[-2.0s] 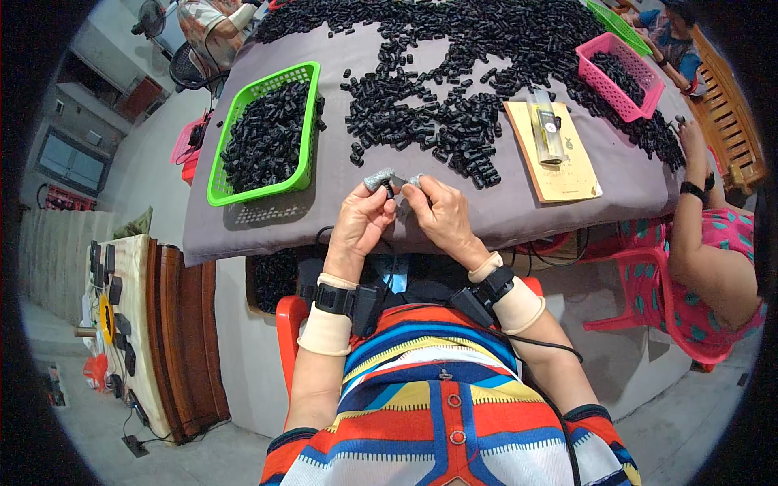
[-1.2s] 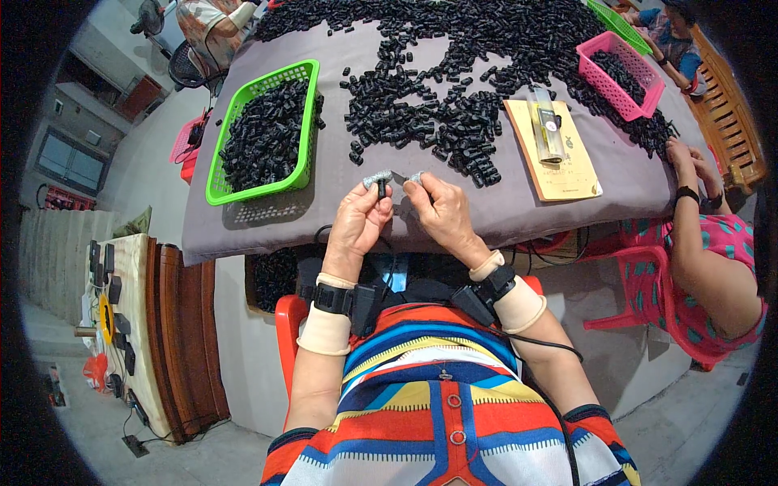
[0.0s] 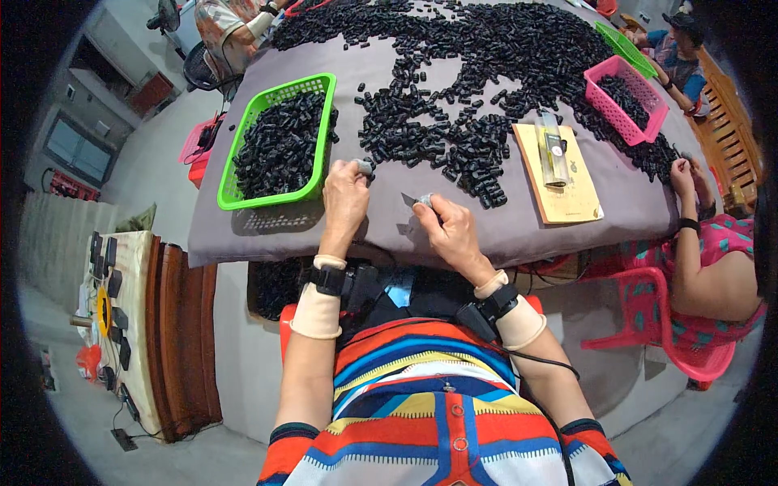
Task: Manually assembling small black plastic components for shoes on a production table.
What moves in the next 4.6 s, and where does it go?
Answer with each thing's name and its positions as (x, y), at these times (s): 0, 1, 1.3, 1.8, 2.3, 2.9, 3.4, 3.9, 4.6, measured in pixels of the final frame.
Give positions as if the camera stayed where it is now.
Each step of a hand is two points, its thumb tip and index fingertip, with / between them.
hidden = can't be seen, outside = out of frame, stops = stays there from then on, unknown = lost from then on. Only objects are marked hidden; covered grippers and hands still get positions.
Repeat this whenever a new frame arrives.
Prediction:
left hand: (359, 176)/(361, 168) (392, 197)/(398, 184) (392, 199)/(399, 186) (391, 201)/(401, 191) stops

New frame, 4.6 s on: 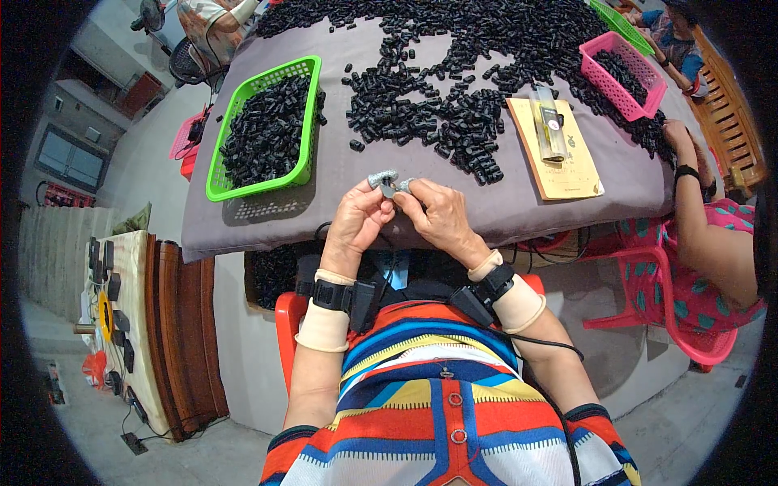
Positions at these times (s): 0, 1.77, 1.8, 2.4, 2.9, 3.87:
left hand: (378, 185)/(387, 176) (379, 188)/(388, 177) (379, 188)/(387, 177) (378, 187)/(388, 177) (379, 187)/(387, 179) (277, 130)/(268, 122)

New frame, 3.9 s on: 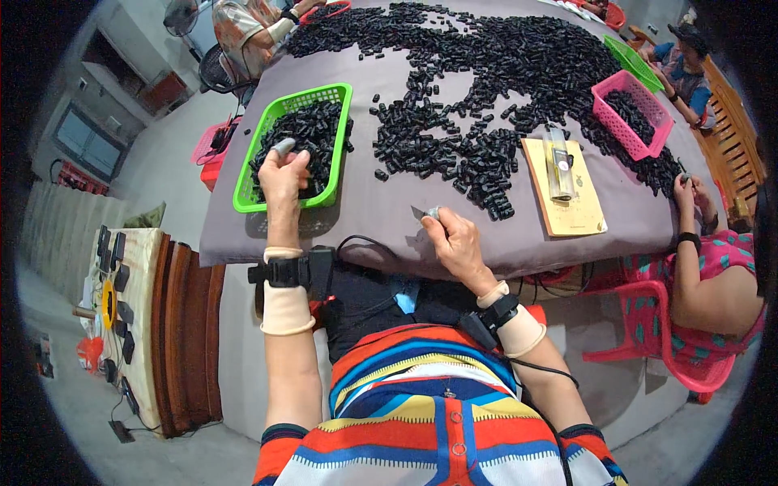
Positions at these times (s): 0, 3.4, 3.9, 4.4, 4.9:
small trimming knife: (423, 215) (407, 221) (408, 222) (409, 217) (418, 221)
small black plastic piece: (381, 175) (381, 175) (381, 175) (381, 175) (391, 188)
right hand: (426, 219)/(437, 227) (411, 227)/(427, 232) (410, 229)/(424, 233) (413, 226)/(428, 231) (421, 226)/(433, 231)

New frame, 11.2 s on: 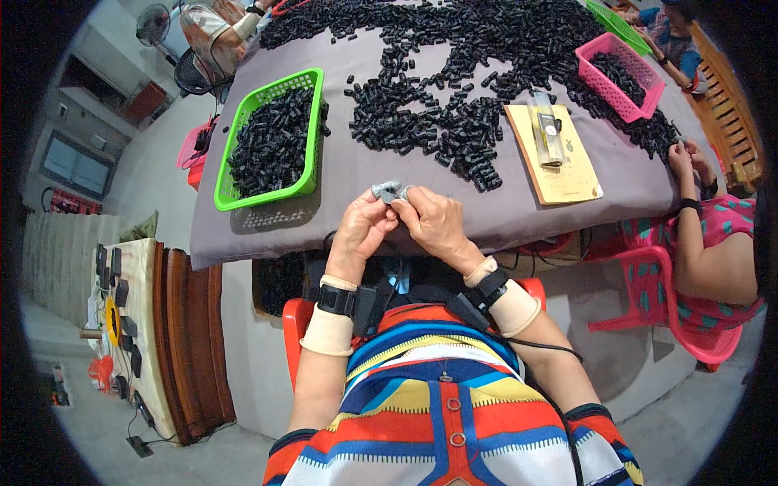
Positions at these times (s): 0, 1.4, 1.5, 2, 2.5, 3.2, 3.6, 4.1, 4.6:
small trimming knife: (393, 199) hidden hidden hidden (395, 131) (432, 178) (431, 179) (408, 193) (407, 187)
bunch of black plastic pieces: (428, 134) (425, 134) (429, 133) (415, 148) (407, 165) (416, 157) stops
left hand: (385, 196)/(391, 187) (370, 118)/(361, 108) (381, 119)/(374, 106) (401, 154)/(396, 133) (391, 176)/(387, 158) (397, 193)/(395, 184) (397, 197)/(396, 185) (390, 203)/(390, 185) (398, 205)/(402, 190)
right hand: (398, 202)/(411, 205) (475, 130)/(477, 141) (478, 124)/(483, 131) (413, 120)/(422, 121) (400, 137)/(410, 129) (434, 174)/(437, 194) (430, 181)/(436, 199) (412, 198)/(428, 206) (408, 195)/(421, 204)

